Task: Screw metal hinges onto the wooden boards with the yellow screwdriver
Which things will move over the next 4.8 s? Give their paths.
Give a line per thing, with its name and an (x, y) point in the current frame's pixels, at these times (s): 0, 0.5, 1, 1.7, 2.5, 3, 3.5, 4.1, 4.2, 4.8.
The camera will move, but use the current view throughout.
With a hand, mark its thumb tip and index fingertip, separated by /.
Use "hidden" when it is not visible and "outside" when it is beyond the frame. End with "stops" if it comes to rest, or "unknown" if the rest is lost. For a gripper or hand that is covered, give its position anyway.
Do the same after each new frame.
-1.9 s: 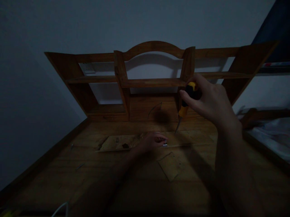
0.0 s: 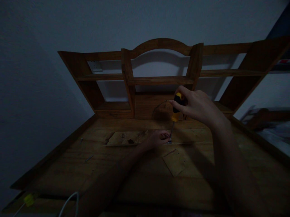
right hand: (172, 102)/(176, 97) (174, 102)/(177, 97) (171, 104)/(172, 96) (169, 106)/(168, 96) (169, 105)/(168, 93) (169, 107)/(166, 95) (173, 105)/(167, 94) (171, 105)/(166, 95) (170, 105)/(165, 94) (172, 107)/(164, 92)

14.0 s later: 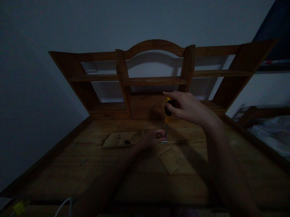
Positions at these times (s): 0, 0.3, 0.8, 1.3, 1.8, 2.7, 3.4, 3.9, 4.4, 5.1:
right hand: (167, 105)/(163, 94) (168, 104)/(163, 93) (167, 104)/(163, 93) (165, 104)/(164, 96) (166, 105)/(163, 94) (169, 105)/(163, 96) (167, 106)/(163, 96) (165, 106)/(166, 101) (165, 105)/(162, 99) (167, 106)/(161, 96)

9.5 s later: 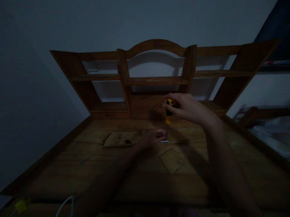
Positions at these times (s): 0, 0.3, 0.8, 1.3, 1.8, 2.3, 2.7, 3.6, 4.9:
right hand: (166, 106)/(162, 99) (169, 106)/(163, 100) (165, 107)/(165, 102) (165, 106)/(165, 101) (168, 105)/(165, 102) (169, 105)/(165, 98) (169, 105)/(164, 100) (168, 107)/(163, 101) (166, 106)/(166, 104)

